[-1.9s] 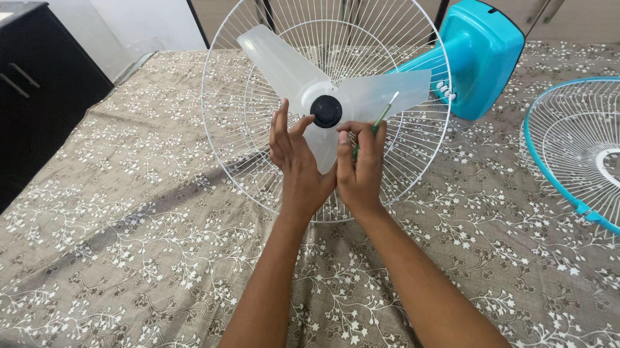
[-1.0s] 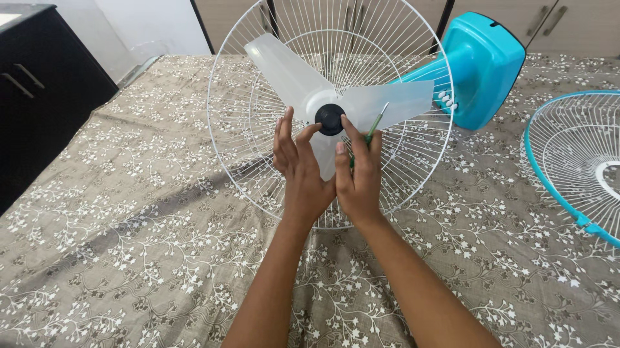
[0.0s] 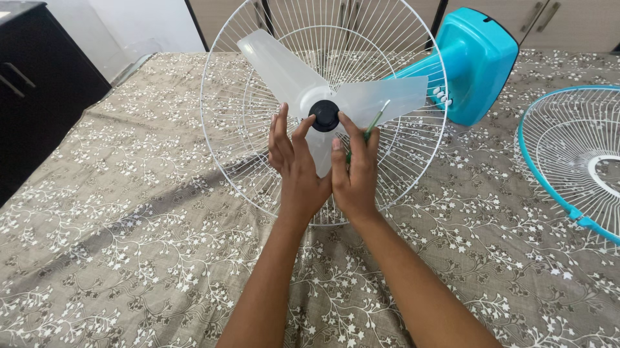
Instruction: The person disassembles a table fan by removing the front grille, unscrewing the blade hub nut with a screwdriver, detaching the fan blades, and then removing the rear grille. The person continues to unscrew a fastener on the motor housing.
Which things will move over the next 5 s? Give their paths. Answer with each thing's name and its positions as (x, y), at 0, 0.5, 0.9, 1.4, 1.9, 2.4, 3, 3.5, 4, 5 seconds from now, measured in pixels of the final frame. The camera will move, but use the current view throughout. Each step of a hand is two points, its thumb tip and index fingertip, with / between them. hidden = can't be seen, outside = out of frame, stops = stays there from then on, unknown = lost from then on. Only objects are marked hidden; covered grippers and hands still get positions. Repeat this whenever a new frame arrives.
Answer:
left hand: (338, 149)/(309, 114) (338, 148)/(314, 110) (339, 150)/(311, 110) (339, 150)/(311, 115) (338, 151)/(309, 116) (338, 149)/(310, 116) (339, 150)/(311, 115) (334, 150)/(311, 114) (328, 148)/(306, 113) (325, 144)/(305, 114)
right hand: (338, 141)/(341, 117) (338, 143)/(338, 122) (339, 143)/(334, 131) (337, 144)/(338, 119) (336, 143)/(337, 120) (336, 144)/(337, 120) (338, 142)/(337, 121) (341, 141)/(338, 125) (342, 139)/(336, 129) (343, 140)/(343, 116)

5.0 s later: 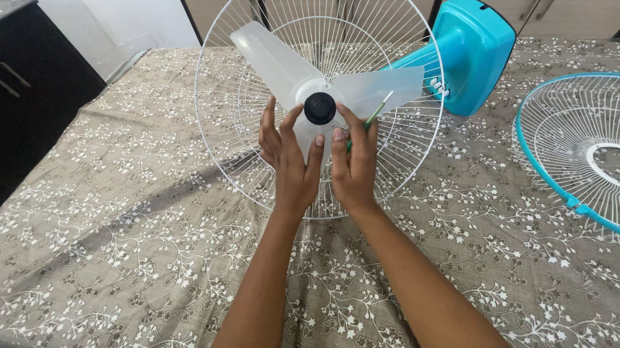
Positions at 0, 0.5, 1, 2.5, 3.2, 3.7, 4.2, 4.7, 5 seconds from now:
black round hub nut: (320, 108) (317, 105) (317, 106) (315, 106) (318, 106) (316, 111) (314, 118) (412, 137) (573, 143)
green screwdriver: (371, 119) (362, 115) (362, 115) (360, 116) (360, 117) (367, 114) (360, 111) (456, 120) outside
left hand: (320, 137)/(299, 107) (310, 134)/(307, 106) (315, 135)/(296, 110) (318, 136)/(300, 109) (316, 136)/(307, 106) (316, 141)/(305, 107) (312, 137)/(308, 116) (370, 160)/(370, 136) (400, 188)/(410, 169)
right hand: (337, 132)/(337, 108) (334, 132)/(330, 114) (337, 129)/(327, 122) (332, 133)/(329, 114) (327, 132)/(331, 106) (332, 126)/(328, 112) (323, 122)/(322, 112) (413, 152)/(415, 136) (575, 155)/(584, 147)

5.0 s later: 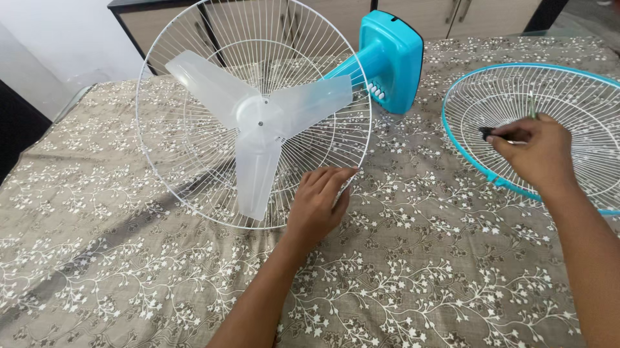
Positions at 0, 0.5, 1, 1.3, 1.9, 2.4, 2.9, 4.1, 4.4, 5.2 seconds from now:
black round hub nut: (487, 132) (496, 155) (495, 162) stops
translucent three-blade fan rotor: (261, 123) (261, 123) (261, 123) (257, 121) (260, 120) (262, 122) (261, 122) (334, 141) (462, 123) (525, 136)
green screwdriver: (533, 110) (517, 137) (338, 148) (298, 151) (298, 142) (300, 144) (300, 140) hidden hidden hidden
left hand: (346, 189)/(351, 170) (337, 182)/(338, 164) (243, 138)/(225, 134) (255, 126)/(251, 125) (260, 125)/(257, 124) (265, 125)/(259, 125) (263, 125)/(256, 123) (314, 150)/(315, 144) (350, 175)/(347, 161) (284, 170)/(280, 162)
right hand: (491, 143)/(497, 135) (494, 170)/(505, 163) (309, 153)/(308, 147) (273, 136)/(270, 138) (274, 148)/(273, 144) (277, 150)/(276, 147) (316, 139)/(285, 147) (354, 152)/(347, 150) (477, 139)/(473, 136) (539, 147)/(549, 152)

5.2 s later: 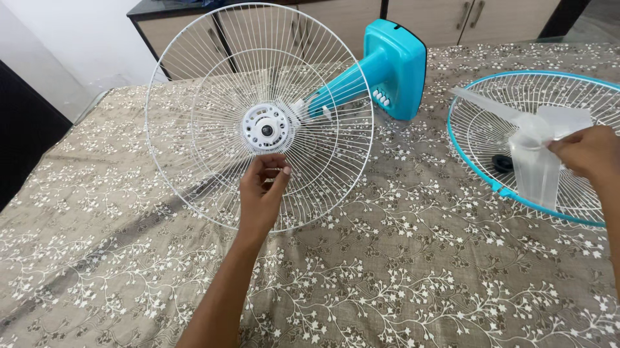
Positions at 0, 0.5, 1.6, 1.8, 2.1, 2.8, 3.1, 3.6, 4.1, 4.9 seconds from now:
translucent three-blade fan rotor: (534, 131) (416, 77) stops
green screwdriver: hidden (360, 119) (308, 122) (309, 122) (311, 122) (307, 127) (308, 125) (310, 122) (304, 123) (302, 126)
left hand: (289, 168)/(285, 161) (271, 146)/(249, 122) (273, 133)/(264, 112) (274, 131)/(263, 112) (272, 133)/(256, 120) (278, 139)/(267, 112) (282, 139)/(266, 113) (273, 131)/(255, 131) (277, 130)/(257, 111) (276, 130)/(257, 109)
right hand: (550, 143)/(561, 148) (333, 143)/(332, 132) (280, 143)/(284, 126) (280, 143)/(284, 131) (283, 141)/(285, 129) (287, 144)/(285, 129) (286, 145)/(287, 133) (285, 142)/(287, 127) (283, 141)/(282, 127) (281, 143)/(282, 129)

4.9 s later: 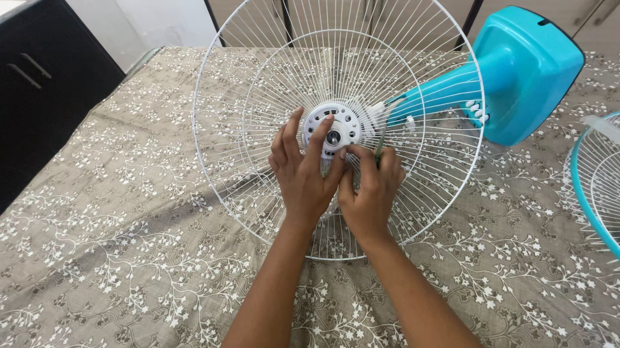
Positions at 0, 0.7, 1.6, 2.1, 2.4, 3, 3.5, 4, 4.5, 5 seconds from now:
left hand: (344, 148)/(326, 119) (341, 158)/(328, 156) (338, 155)/(318, 128) (332, 153)/(315, 134) (337, 154)/(319, 128) (339, 154)/(320, 125) (336, 154)/(316, 127) (332, 150)/(312, 129) (327, 149)/(313, 132) (329, 148)/(307, 122)
right hand: (346, 164)/(351, 147) (343, 162)/(351, 141) (338, 164)/(349, 151) (340, 164)/(350, 152) (339, 164)/(354, 135) (340, 163)/(355, 134) (339, 162)/(353, 131) (342, 164)/(350, 144) (342, 166)/(348, 150) (341, 162)/(356, 136)

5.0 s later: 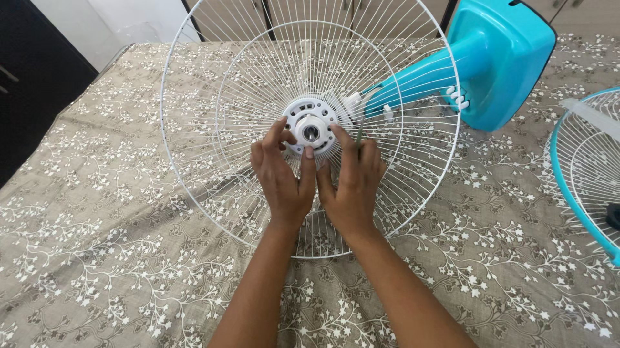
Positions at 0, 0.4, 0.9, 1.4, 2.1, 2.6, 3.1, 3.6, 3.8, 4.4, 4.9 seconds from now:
green screwdriver: (358, 138) (356, 141) (359, 140) (363, 137) (360, 135) (356, 142) (360, 144) (360, 144) (361, 140) (364, 136) (452, 136)
white plastic lock nut: (311, 132) (309, 133) (311, 132) (314, 139) (314, 138) (309, 141) (308, 139) (316, 140) (314, 138) (315, 138) (390, 134)
left hand: (308, 146)/(283, 120) (311, 147)/(287, 122) (311, 148)/(293, 128) (308, 147)/(294, 129) (319, 153)/(300, 129) (326, 154)/(294, 126) (323, 150)/(300, 132) (317, 151)/(300, 129) (312, 151)/(299, 132) (312, 147)/(300, 129) (317, 145)/(315, 138)
right hand: (322, 160)/(335, 131) (320, 161)/(329, 128) (318, 160)/(329, 141) (321, 159)/(337, 144) (318, 158)/(333, 135) (322, 159)/(330, 140) (329, 157)/(329, 140) (326, 159)/(333, 146) (320, 155)/(329, 147) (325, 147)/(331, 142) (405, 149)/(405, 141)

